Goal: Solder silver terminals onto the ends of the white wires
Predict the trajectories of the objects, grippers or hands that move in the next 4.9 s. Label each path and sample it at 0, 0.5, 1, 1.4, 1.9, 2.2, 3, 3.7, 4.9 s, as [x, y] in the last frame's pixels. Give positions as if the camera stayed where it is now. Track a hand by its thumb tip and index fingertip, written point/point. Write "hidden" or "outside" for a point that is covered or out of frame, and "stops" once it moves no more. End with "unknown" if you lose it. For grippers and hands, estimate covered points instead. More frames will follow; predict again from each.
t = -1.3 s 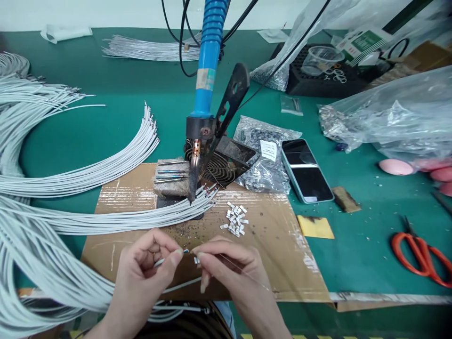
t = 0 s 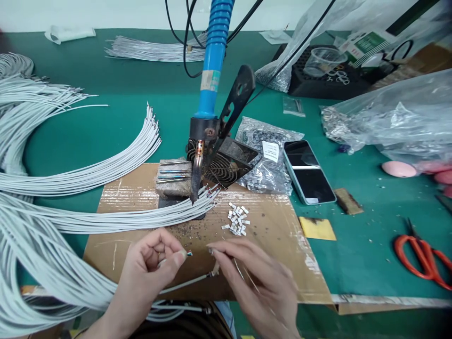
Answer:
white wire: [165, 262] [170, 267] [163, 258] [165, 262] [165, 260] [167, 260] [166, 259] [165, 257] [169, 253]
small silver terminal: [212, 251] [199, 265] [209, 253] [191, 259] [189, 253] [190, 251] [194, 254] [194, 255] [195, 245]
thin solder wire: [242, 273] [246, 289] [250, 266] [239, 278] [229, 284] [225, 287] [239, 273] [238, 274] [244, 267]
left hand: [194, 250]/[179, 261] [194, 261]/[190, 271] [187, 250]/[179, 255] [187, 251]/[183, 257] [188, 237]/[181, 252] [191, 237]/[183, 254] [197, 244]/[181, 255] [195, 245]/[180, 256] [194, 245]/[189, 252]
right hand: [217, 253]/[207, 251] [198, 260]/[183, 262] [210, 243]/[207, 241] [191, 249]/[184, 250] [191, 252]/[183, 248] [193, 253]/[186, 252] [196, 249]/[189, 249] [194, 250]/[189, 251] [198, 241]/[194, 241]

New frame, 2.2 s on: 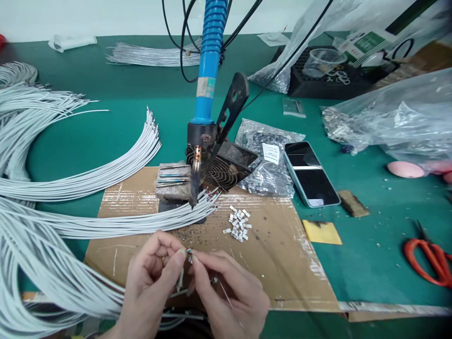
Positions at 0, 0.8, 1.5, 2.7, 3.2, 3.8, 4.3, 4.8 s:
white wire: [167, 266] [165, 265] [165, 264] [169, 259] [169, 254] [165, 233] [170, 223] [170, 220]
small silver terminal: [190, 257] [194, 260] [194, 261] [195, 251] [194, 246] [191, 221] [194, 213] [195, 211]
thin solder wire: [226, 295] [239, 280] [238, 281] [245, 274] [243, 272] [221, 245] [231, 247] [231, 245]
left hand: [190, 243]/[183, 260] [196, 249]/[181, 261] [195, 250]/[180, 262] [194, 250]/[188, 258] [194, 246]/[188, 253] [187, 223]/[180, 229] [188, 211]/[186, 216] [189, 209]/[188, 214]
right hand: [193, 259]/[185, 258] [196, 255]/[189, 255] [194, 257]/[189, 257] [198, 246]/[194, 247] [201, 239]/[193, 239] [220, 227]/[219, 249] [211, 223]/[215, 238] [211, 219]/[217, 235]

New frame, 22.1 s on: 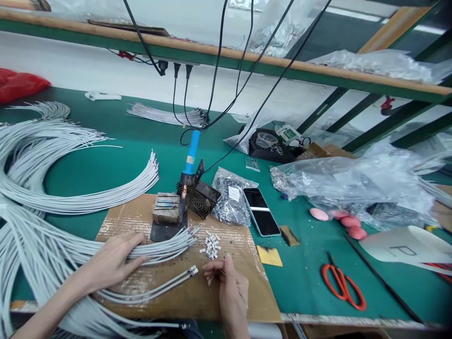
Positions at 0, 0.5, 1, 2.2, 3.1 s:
thin solder wire: [237, 286] [235, 284] hidden [210, 280] [206, 275]
white wire: hidden hidden [159, 312] [177, 296] [159, 266]
left hand: [147, 252]/[144, 249] [134, 256]/[143, 259] [154, 338]/[157, 325] [180, 288]/[180, 306] [176, 259]/[166, 276]
right hand: [227, 255]/[204, 269] [226, 255]/[203, 269] [233, 258]/[214, 270] [229, 247]/[199, 255] [179, 259]/[173, 256]

